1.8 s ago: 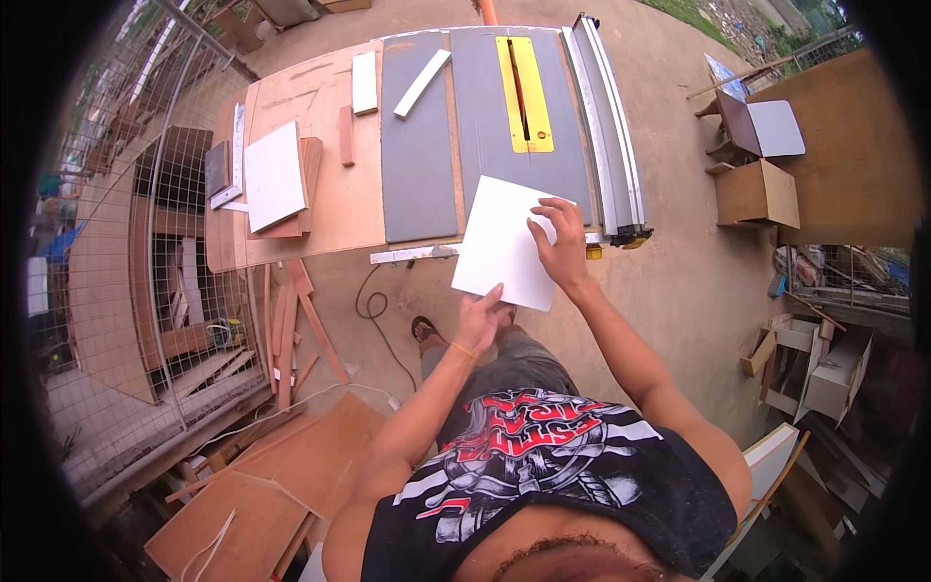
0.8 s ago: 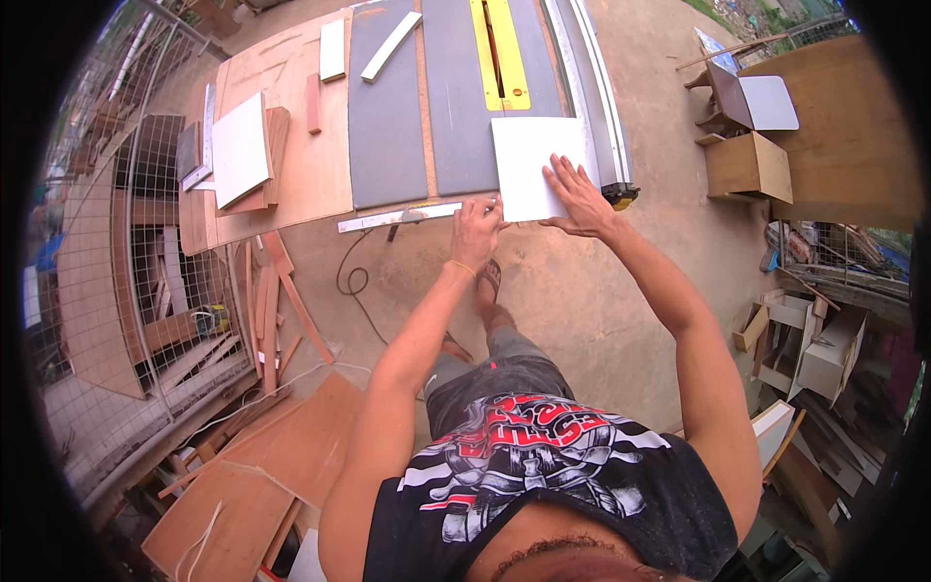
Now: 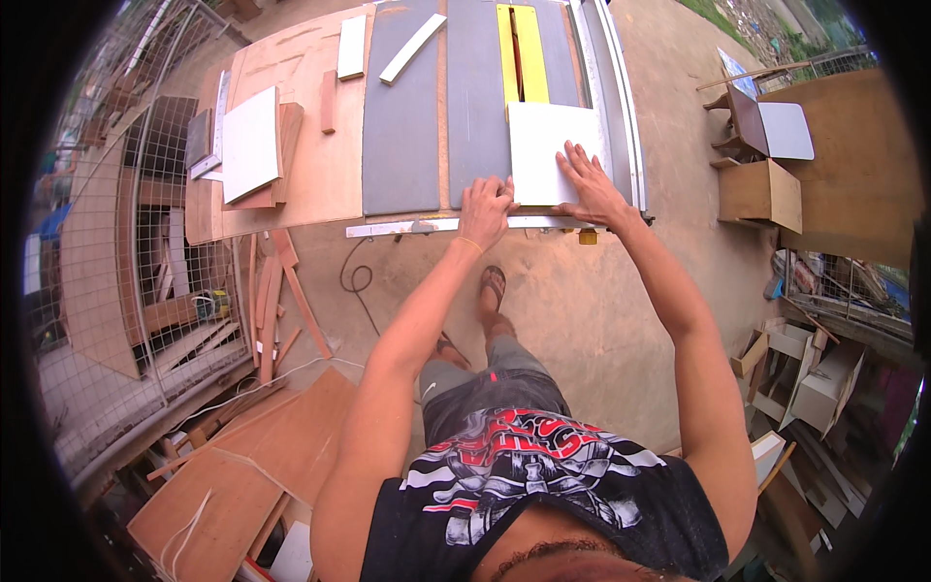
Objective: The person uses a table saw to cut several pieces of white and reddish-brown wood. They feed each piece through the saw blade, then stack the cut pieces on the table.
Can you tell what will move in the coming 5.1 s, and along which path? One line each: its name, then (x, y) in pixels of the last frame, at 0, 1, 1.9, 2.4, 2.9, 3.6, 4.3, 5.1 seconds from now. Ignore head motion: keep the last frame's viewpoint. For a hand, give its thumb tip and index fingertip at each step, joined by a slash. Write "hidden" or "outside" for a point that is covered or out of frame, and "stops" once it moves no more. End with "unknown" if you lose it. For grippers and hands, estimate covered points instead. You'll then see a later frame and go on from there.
white and reddish-brown plywood panel: (554, 153) (554, 127) (554, 115) (552, 107) (552, 101) (550, 88) (548, 77) (549, 67)
left hand: (512, 205)/(513, 185) (513, 174)/(513, 166) (513, 163)/(513, 154) (512, 155)/(512, 147) (512, 147)/(512, 139) (510, 134)/(512, 132) (508, 123)/(511, 114) (514, 114)/(515, 104)
right hand: (557, 211)/(559, 153) (560, 187)/(559, 129) (561, 173)/(559, 117) (561, 164)/(559, 109) (562, 158)/(559, 104) (560, 146)/(559, 92) (561, 135)/(558, 83) (561, 123)/(559, 70)

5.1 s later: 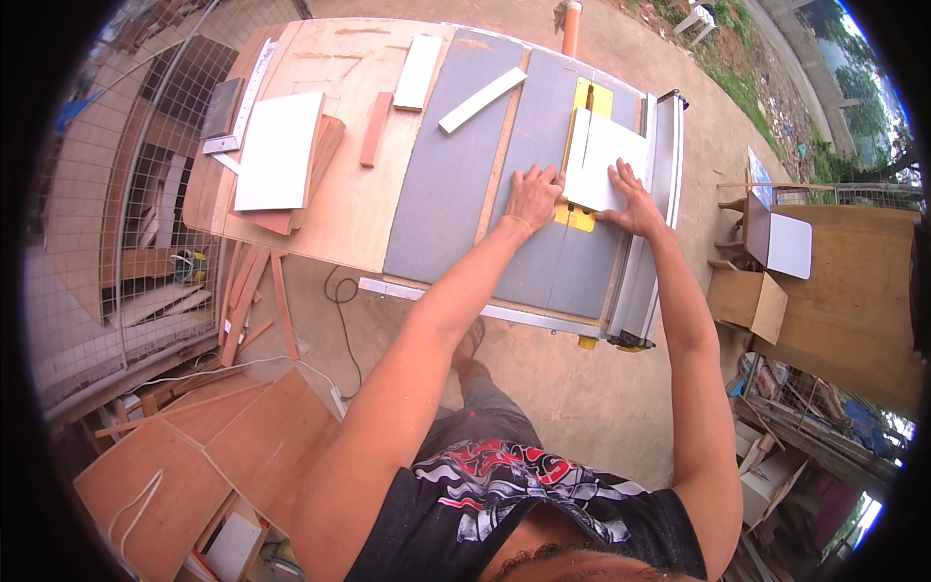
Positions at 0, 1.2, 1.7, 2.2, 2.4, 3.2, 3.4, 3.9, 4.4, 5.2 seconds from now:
white and reddish-brown plywood panel: (605, 162) (608, 149) (608, 145) (609, 142) (610, 141) (611, 133) (614, 128) (619, 119) (618, 106) (620, 100)
left hand: (557, 200)/(560, 189) (554, 184)/(563, 173) (564, 181)/(564, 165) (565, 177)/(564, 163) (566, 173)/(565, 160) (565, 164)/(569, 151) (562, 160)/(568, 147) (564, 155)/(564, 139) (558, 153)/(559, 137) (564, 165)/(556, 145)

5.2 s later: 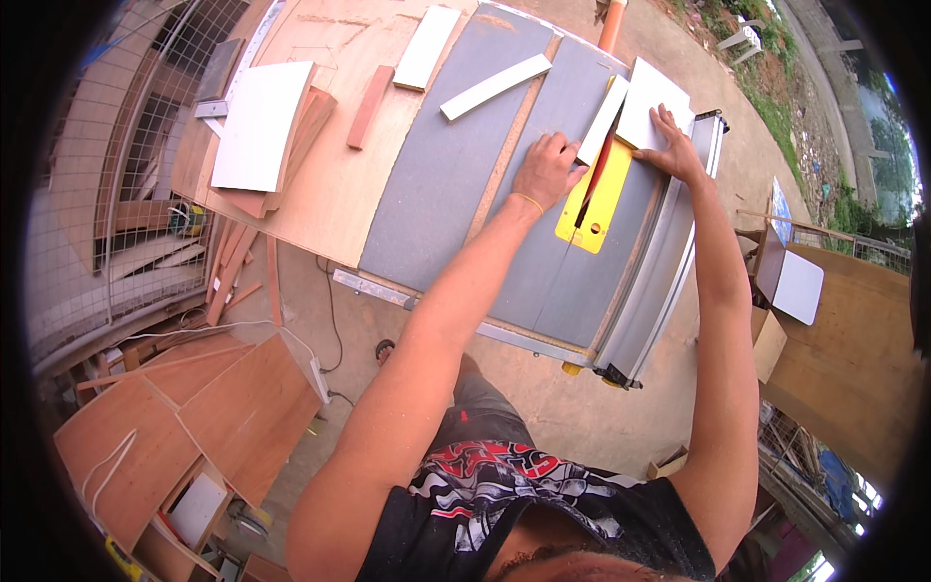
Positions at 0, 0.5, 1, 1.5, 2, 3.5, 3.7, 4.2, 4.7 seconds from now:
white and reddish-brown plywood panel: (655, 109) (653, 98) (657, 90) (660, 93) (652, 83) (206, 360) (181, 329) (193, 160) (126, 249)
narrow white wood strip: (602, 119) (552, 124) (487, 136) stops
white-faced plywood panel: (262, 125) (262, 125) (262, 125) (262, 125) (262, 125) (262, 125) (262, 125) (276, 112) (205, 79)
left hand: (580, 172)/(575, 148) (520, 175)/(510, 150) (374, 308)/(379, 305) (403, 284)/(414, 281) (323, 380)/(330, 379) (195, 393)/(192, 380) (176, 372)/(170, 355) (188, 201)/(176, 180) (124, 290)/(120, 282)
right hand: (634, 157)/(653, 109) (638, 143)/(653, 97) (641, 137)/(657, 92) (641, 142)/(655, 93) (657, 109)/(660, 92) (216, 285)/(249, 300) (270, 265)/(290, 250) (292, 158)/(319, 171) (259, 116)/(286, 109)

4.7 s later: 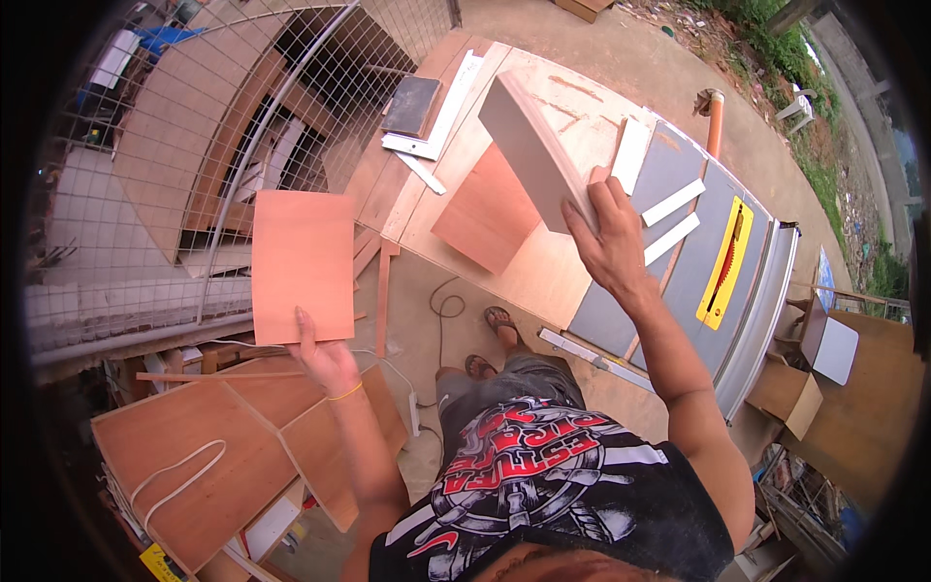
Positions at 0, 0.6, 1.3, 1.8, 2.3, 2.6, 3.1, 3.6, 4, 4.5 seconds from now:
white and reddish-brown plywood panel: (303, 266) (422, 213) (467, 200) (479, 196) (528, 222) (521, 222) (489, 214) (487, 215) (488, 226) (518, 247)
white-faced plywood panel: (534, 151) (517, 171) (525, 209) (543, 219) (487, 188) (487, 180) (531, 165) (527, 163) (505, 161) (510, 227)
reddish-brown plywood panel: (490, 212) (490, 212) (490, 212) (490, 212) (490, 212) (460, 228) (546, 157) (538, 154) (480, 160) (492, 195)
left hand: (300, 312)/(284, 299) (443, 271)/(430, 265) (468, 256)/(462, 222) (460, 240)/(452, 219) (483, 304)/(487, 313) (468, 243)/(444, 235) (438, 204)/(422, 205) (465, 183)/(472, 190) (471, 230)/(450, 207) (504, 271)/(439, 200)
right hand: (570, 205)/(590, 207) (549, 204)/(561, 184) (557, 230)/(547, 224) (568, 232)/(541, 236) (564, 225)/(552, 226) (542, 228)/(550, 219) (503, 237)/(535, 225) (510, 214)/(521, 213) (503, 239)/(517, 212) (518, 264)/(541, 196)

